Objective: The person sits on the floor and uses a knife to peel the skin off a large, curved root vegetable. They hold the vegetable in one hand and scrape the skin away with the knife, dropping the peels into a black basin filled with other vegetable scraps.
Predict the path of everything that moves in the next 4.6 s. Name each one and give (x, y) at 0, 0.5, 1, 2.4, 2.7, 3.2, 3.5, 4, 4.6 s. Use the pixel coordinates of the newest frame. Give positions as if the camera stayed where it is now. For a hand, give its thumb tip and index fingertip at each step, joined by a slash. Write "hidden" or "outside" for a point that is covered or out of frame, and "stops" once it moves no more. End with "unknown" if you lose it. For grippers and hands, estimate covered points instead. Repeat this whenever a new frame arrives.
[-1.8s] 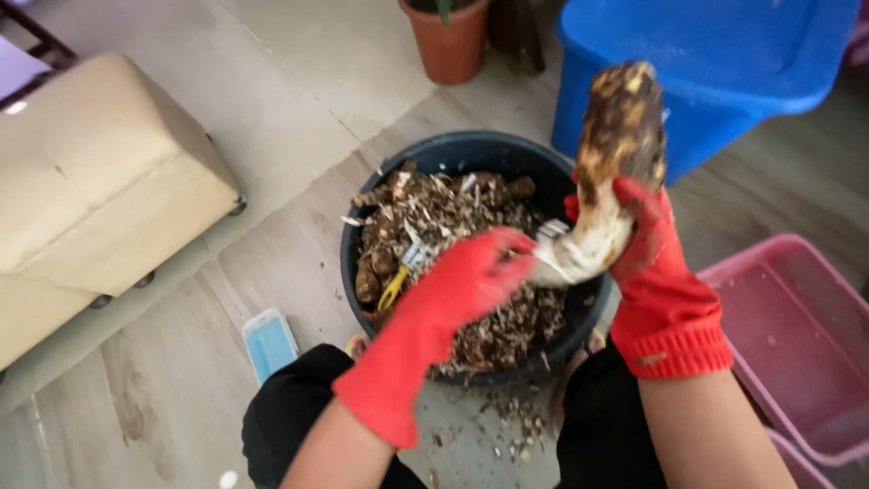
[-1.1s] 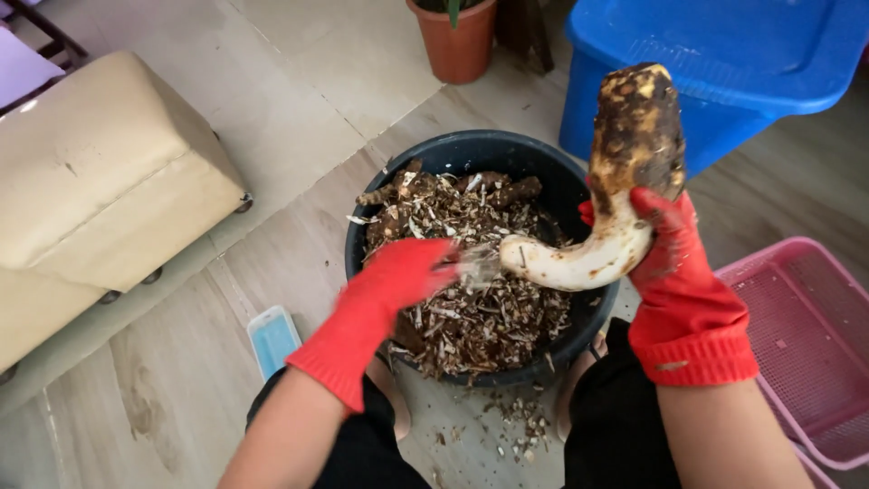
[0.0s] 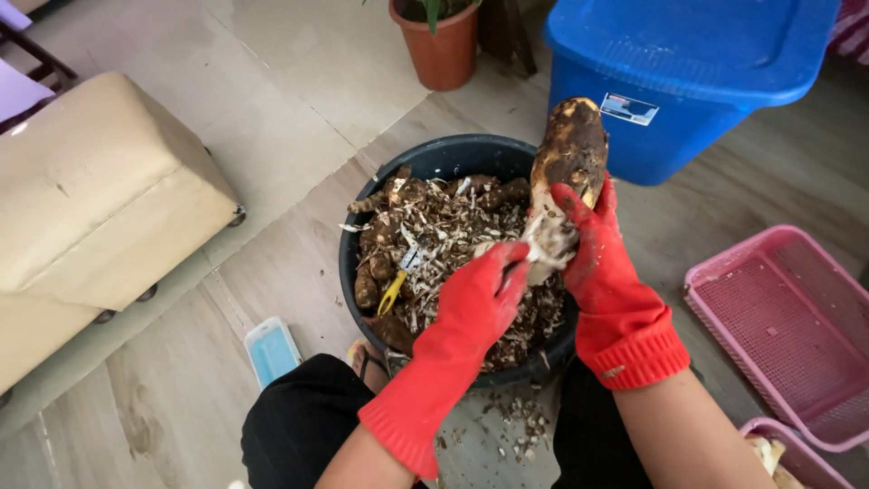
large curved root vegetable: (559, 190) (546, 245) (496, 246) (461, 318) (461, 315) (466, 317) (463, 307) (460, 304) (460, 291)
yellow-handled peeler knife: (401, 278) (401, 278) (401, 278) (404, 269) (407, 267) (409, 246) (416, 266) (412, 240) (401, 234)
white-handled peeler: (536, 250) (440, 267) (422, 305) hidden hidden hidden hidden hidden hidden
left hand: (528, 270)/(527, 253) (443, 284)/(438, 276) (447, 311)/(435, 303) (439, 340)/(436, 329) (429, 344)/(431, 324) (428, 311)/(436, 326) (437, 327)/(433, 331) (432, 309)/(430, 311) (439, 273)/(434, 290)
right hand: (556, 179)/(594, 159) (539, 207)/(550, 186) (476, 262)/(484, 252) (456, 348)/(475, 339) (458, 346)/(474, 337) (460, 337)/(472, 328) (456, 338)/(467, 328) (452, 339)/(463, 328) (446, 331)/(456, 312)

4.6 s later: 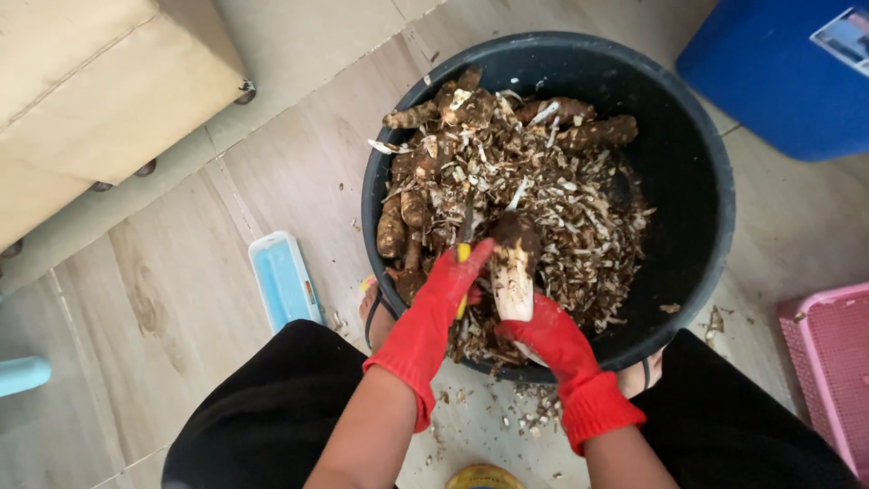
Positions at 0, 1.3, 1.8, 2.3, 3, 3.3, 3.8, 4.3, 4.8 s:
large curved root vegetable: (513, 278) (503, 273) (513, 270) (521, 245) (520, 233) stops
yellow-handled peeler knife: (464, 247) (477, 280) (482, 271) (491, 225) (514, 252) (515, 247) (500, 261) stops
left hand: (490, 245)/(477, 255) (484, 298)/(466, 287) (480, 286)/(469, 263) (482, 220)/(466, 230) (498, 227)/(492, 253) (508, 249)/(483, 244) (496, 286)/(486, 266) (494, 284)/(485, 269) (488, 286)/(478, 271)
right hand: (485, 330)/(500, 299) (556, 297)/(534, 284) (560, 292)/(535, 275) (565, 273)/(545, 259) (561, 251)/(539, 246) (564, 250)/(542, 247) stops

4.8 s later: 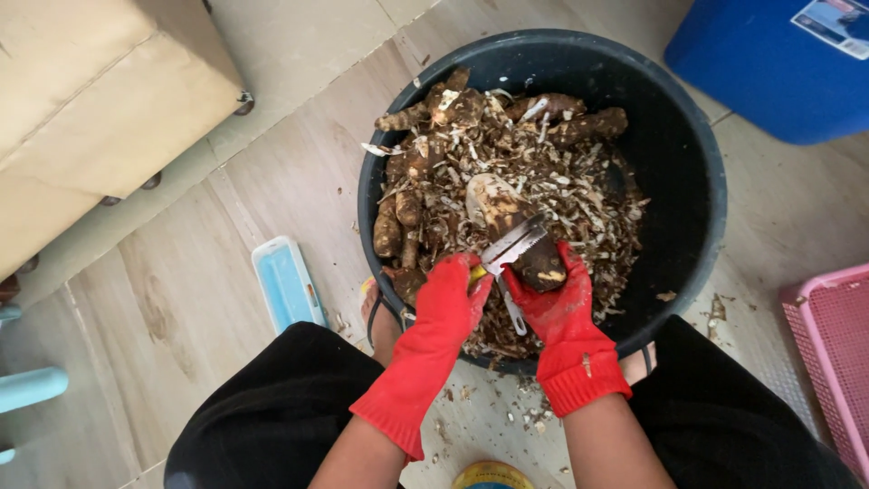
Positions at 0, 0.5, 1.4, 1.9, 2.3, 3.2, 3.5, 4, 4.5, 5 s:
yellow-handled peeler knife: (496, 257) (503, 249) (492, 223) (495, 206) (526, 279) (500, 233) (488, 263) (487, 236) (478, 224) (474, 211)
left hand: (485, 278)/(475, 264) (497, 263)/(487, 277) (481, 222)/(467, 236) (486, 210)/(469, 226) (527, 260)/(496, 276) (500, 247)/(477, 267) (513, 267)/(485, 284) (483, 225)/(470, 263) (471, 226)/(460, 249) (474, 220)/(447, 213)
right hand: (559, 242)/(538, 243) (561, 244)/(540, 241) (556, 234)/(536, 229) (559, 233)/(536, 229) (558, 248)/(533, 220) (541, 252)/(532, 242) (568, 261)/(564, 260) (549, 248)/(529, 245) (549, 246)/(530, 247) (552, 253)/(533, 252)

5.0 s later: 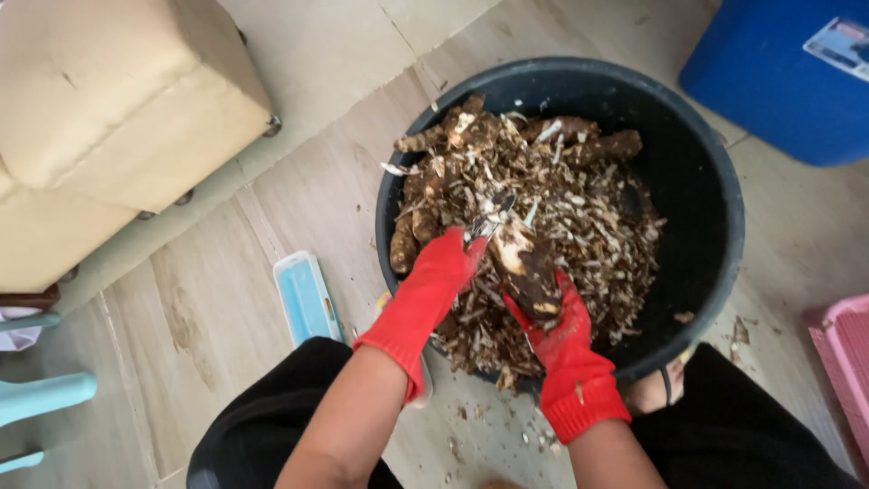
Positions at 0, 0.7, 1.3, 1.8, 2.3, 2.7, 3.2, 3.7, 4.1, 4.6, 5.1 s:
yellow-handled peeler knife: (483, 230) (479, 242) (475, 241) (477, 263) (476, 266) (476, 275) (487, 265) (485, 259) (484, 261) (481, 251) (476, 253)
left hand: (484, 238)/(458, 231) (483, 245)/(460, 244) (480, 247)/(465, 256) (471, 276)/(460, 249) (456, 313)/(460, 275) (458, 322)/(457, 286) (480, 305)/(475, 269) (483, 287)/(471, 267) (477, 304)/(464, 262) (456, 287)/(429, 295) (460, 299)/(456, 262)
right hand: (561, 271)/(542, 270) (552, 266)/(542, 266) (521, 274)/(535, 265) (532, 273)/(544, 266) (524, 269)/(537, 261) (528, 269)/(539, 263) (532, 264)/(542, 261) (536, 260)/(542, 260) (532, 260)/(540, 261) stops

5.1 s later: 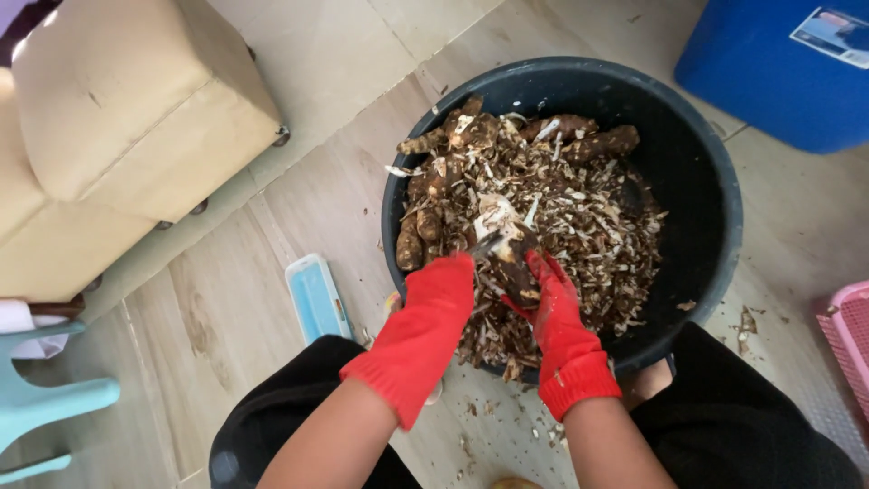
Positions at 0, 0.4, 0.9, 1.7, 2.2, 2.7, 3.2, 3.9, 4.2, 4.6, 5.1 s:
large curved root vegetable: (508, 247) (515, 244) (547, 235) (553, 226) (559, 224) (560, 219) (562, 222) (569, 230) (568, 227) (568, 228) (569, 238)
yellow-handled peeler knife: (481, 249) (472, 227) (508, 226) (538, 215) (539, 205) (551, 211) (575, 250) (554, 218) (560, 247) (576, 268) (576, 241)
left hand: (467, 293)/(462, 259) (479, 240)/(465, 238) (501, 221)/(508, 243) (539, 201)/(531, 235) (547, 200)/(545, 243) (559, 208)/(548, 244) (565, 244)/(546, 263) (552, 213)/(543, 252) (552, 254)/(539, 270) (570, 261)/(562, 292) (569, 244)/(546, 249)
right hand: (529, 252)/(541, 252) (540, 253)/(541, 253) (584, 245)/(560, 252) (593, 245)/(576, 250) (598, 243)/(583, 249) (600, 243)/(586, 251) (604, 248)/(586, 252) (608, 255)/(590, 257) (611, 261)/(592, 261) (558, 296)/(602, 264) (614, 269)/(595, 264)

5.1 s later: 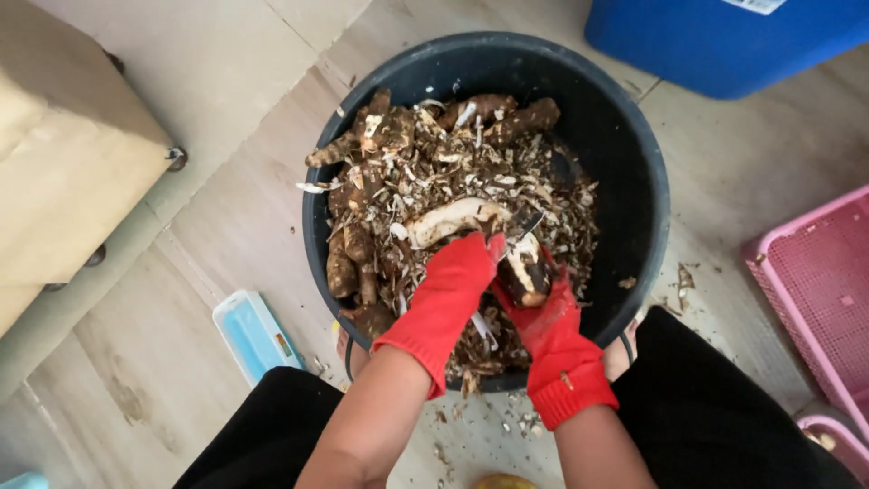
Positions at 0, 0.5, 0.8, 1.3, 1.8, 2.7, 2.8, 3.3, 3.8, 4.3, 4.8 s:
large curved root vegetable: (505, 228) (499, 223) (500, 226) (499, 226) (487, 227) (458, 237) (461, 248) (470, 243) (465, 247) (465, 247) (456, 240)
yellow-handled peeler knife: (511, 238) (509, 252) (495, 234) (505, 248) (467, 256) (470, 273) (468, 284) (448, 227) (443, 218) (442, 225) (473, 287)
left hand: (502, 245)/(481, 248) (508, 260)/(481, 266) (486, 226)/(464, 230) (507, 259)/(477, 264) (458, 257)/(456, 286) (466, 281)/(462, 290) (465, 285)/(462, 296) (446, 237)/(445, 265) (445, 230)/(420, 242) (441, 237)/(420, 251) (468, 287)/(451, 293)
right hand: (554, 258)/(536, 250) (587, 253)/(549, 243) (582, 249)/(538, 233) (588, 247)/(537, 223) (506, 239)/(496, 236) (502, 230)/(496, 219) (479, 238)/(465, 220) (505, 231)/(497, 224) (492, 238)/(468, 238) (489, 237)/(464, 238) (495, 246)/(472, 246)

